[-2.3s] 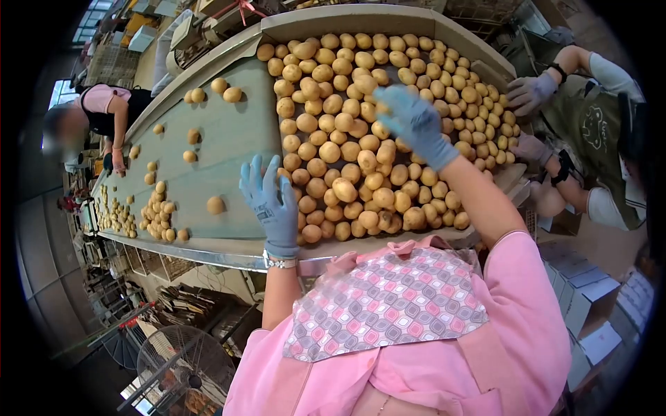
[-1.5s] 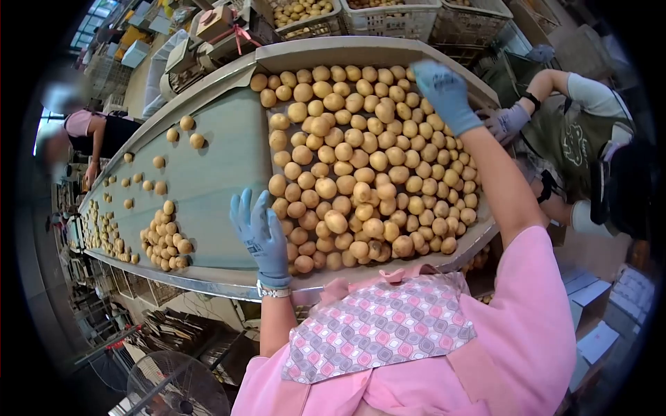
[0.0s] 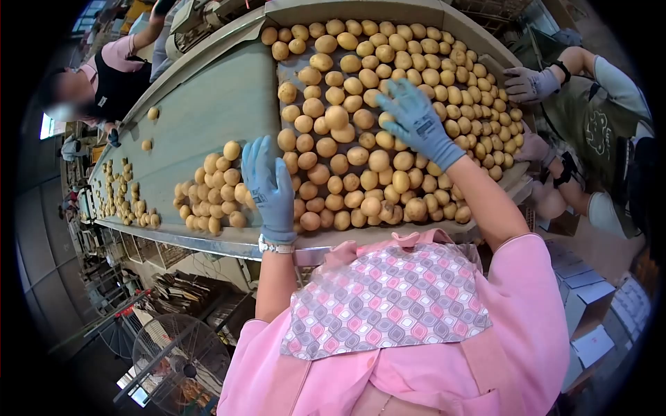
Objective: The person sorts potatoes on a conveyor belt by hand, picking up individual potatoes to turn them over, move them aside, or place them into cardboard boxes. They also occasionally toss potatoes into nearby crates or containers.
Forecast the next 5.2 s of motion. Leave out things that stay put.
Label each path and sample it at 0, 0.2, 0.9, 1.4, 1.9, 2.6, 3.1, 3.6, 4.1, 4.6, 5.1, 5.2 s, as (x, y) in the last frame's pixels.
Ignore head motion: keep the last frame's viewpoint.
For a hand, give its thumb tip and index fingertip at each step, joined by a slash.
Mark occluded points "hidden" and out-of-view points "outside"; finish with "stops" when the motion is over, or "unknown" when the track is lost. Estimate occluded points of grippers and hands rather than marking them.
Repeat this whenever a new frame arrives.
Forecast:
left hand: (277, 161)/(268, 139) (277, 163)/(260, 142) (258, 159)/(245, 139) (302, 164)/(294, 143) (294, 164)/(289, 143) (289, 165)/(286, 144) (296, 165)/(285, 142) (327, 144)/(316, 109) (341, 170)/(340, 134) (266, 161)/(254, 141) (274, 173)/(271, 158) (274, 176)/(271, 159)
right hand: (386, 127)/(378, 103) (395, 143)/(388, 124) (326, 130)/(326, 114) (404, 29)/(396, 22) (392, 76)/(383, 64) (327, 99)/(329, 93) (366, 131)/(350, 109) (362, 153)/(356, 126) (371, 170)/(363, 141) (433, 155)/(426, 142) (400, 112)/(399, 94) (391, 62)/(402, 44)

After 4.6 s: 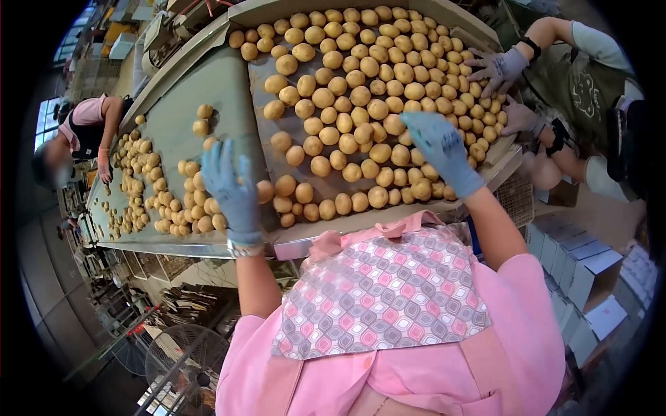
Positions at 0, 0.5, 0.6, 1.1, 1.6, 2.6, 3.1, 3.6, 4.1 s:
left hand: (246, 160)/(233, 141) (255, 170)/(250, 155) (254, 172)/(250, 156) (245, 174)/(233, 157) (229, 181)/(222, 163) (206, 192)/(200, 174) (189, 197)/(183, 182) (206, 223)/(183, 190) (194, 201)/(185, 174)
right hand: (413, 134)/(404, 120) (375, 95)/(373, 77) (358, 45)/(368, 27) (329, 179)/(317, 164) (334, 119)/(330, 108) (240, 63)/(242, 56) (248, 136)/(259, 143) (256, 200)/(230, 179) (295, 179)/(274, 144)

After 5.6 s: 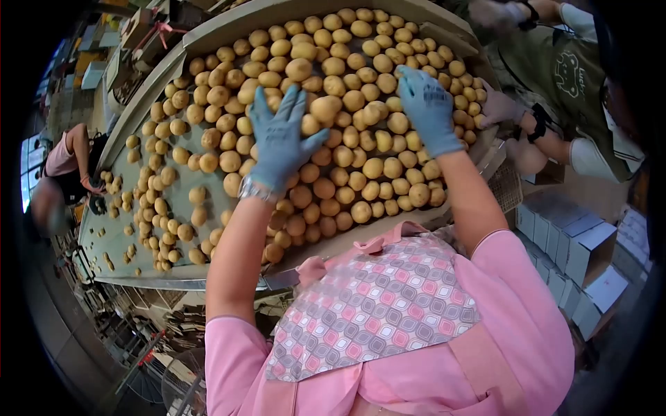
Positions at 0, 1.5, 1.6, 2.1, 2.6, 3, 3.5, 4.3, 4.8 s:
left hand: (322, 131)/(302, 91) (166, 190)/(149, 178) (182, 180)/(161, 163) (179, 149)/(169, 121) (257, 227)/(258, 197) (161, 206)/(146, 189) (161, 201)/(146, 185) (165, 177)/(150, 157) (220, 241)/(203, 223)
right hand: (403, 81)/(401, 71) (329, 134)/(322, 98) (359, 171)/(347, 141) (417, 166)/(427, 134) (421, 188)/(419, 175) (432, 187)/(430, 174) (427, 190)/(426, 178) (339, 98)/(325, 84) (317, 71)/(310, 58)

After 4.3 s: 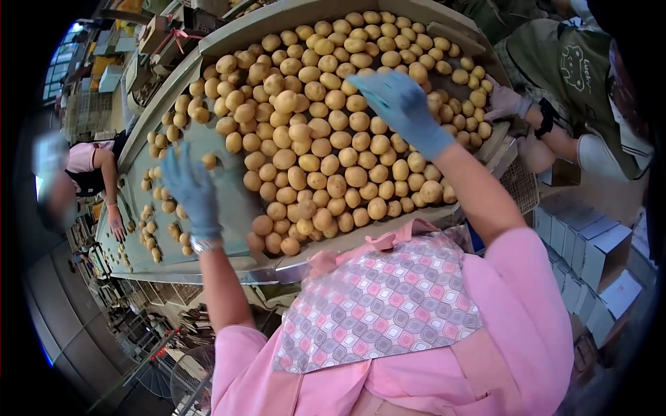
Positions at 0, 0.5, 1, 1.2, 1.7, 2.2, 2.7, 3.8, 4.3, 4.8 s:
yellow potato: hidden (342, 47) (262, 54) hidden hidden hidden hidden hidden hidden hidden
large round potato: hidden hidden hidden (293, 54) (314, 70) (346, 122) (351, 130) hidden hidden hidden
left hand: (200, 163)/(186, 144) (252, 224)/(236, 207) (253, 234)/(240, 217) (251, 234)/(236, 219) (247, 237)/(233, 221) (337, 202)/(331, 165) (345, 108)/(339, 77) (224, 234)/(199, 224) (194, 191)/(175, 177) (176, 158)/(169, 144)
right hand: (365, 94)/(353, 81) (342, 71)/(335, 60) (276, 49)/(280, 38) (279, 56)/(286, 40) (320, 58)/(307, 64) (337, 151)/(337, 104) (341, 154)/(343, 115) (329, 199)/(313, 194) (404, 179)/(397, 167) (305, 138)/(290, 116)

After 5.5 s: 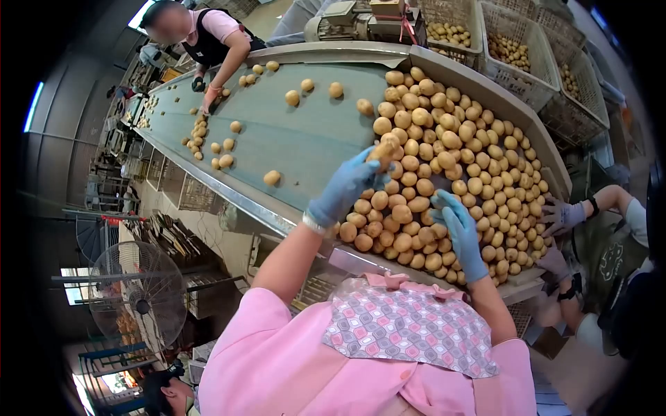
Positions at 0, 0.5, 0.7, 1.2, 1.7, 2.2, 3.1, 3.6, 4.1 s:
misshapen brown potato: (384, 152) (312, 61) hidden hidden hidden hidden hidden hidden hidden
left hand: (382, 165)/(389, 150) (321, 206)/(307, 184) (316, 203)/(306, 183) (381, 139)/(379, 114) (416, 115)/(413, 106) (253, 241)/(246, 234) (390, 136)/(393, 112) (366, 182)/(379, 161) (350, 206)/(351, 182)
right hand: (444, 211)/(442, 191) (349, 62)/(332, 67) (365, 92)/(365, 67) (454, 247)/(458, 228) (454, 240)/(456, 222) (453, 238)/(455, 222) (448, 211)/(449, 196) (433, 206)/(430, 198) (524, 123)/(539, 110)

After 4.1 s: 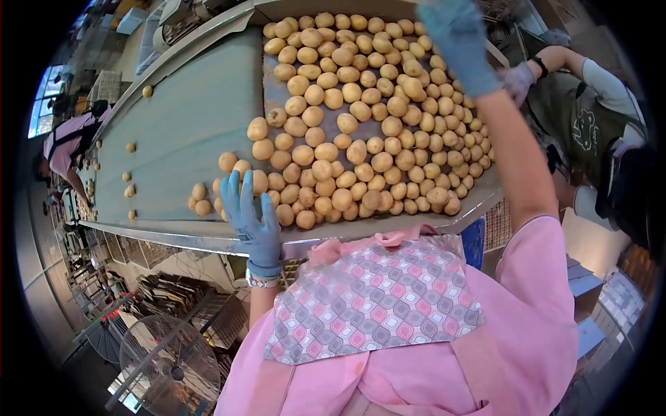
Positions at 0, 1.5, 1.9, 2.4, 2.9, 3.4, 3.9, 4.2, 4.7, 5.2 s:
dark blemished potato: hidden hidden (343, 43) (337, 99) (200, 261) hidden hidden hidden hidden hidden
small tan potato: hidden hidden hidden hidden hidden hidden hidden hidden (380, 187) (446, 7)
left hand: (263, 196)/(249, 173) (248, 176)/(241, 149) (247, 177)/(242, 152) (273, 170)/(262, 144) (208, 255)/(188, 254) (309, 220)/(314, 188) (263, 144)/(261, 128) (313, 219)/(321, 217) (327, 218)/(339, 207) (333, 153)/(336, 125)
right hand: (421, 11)/outside (290, 107)/(290, 78) (339, 45)/(346, 33) (340, 109)/(342, 82) (395, 158)/(398, 127) (383, 168)/(377, 151) (321, 190)/(311, 185) (317, 175)/(308, 165) (388, 183)/(372, 174) outside

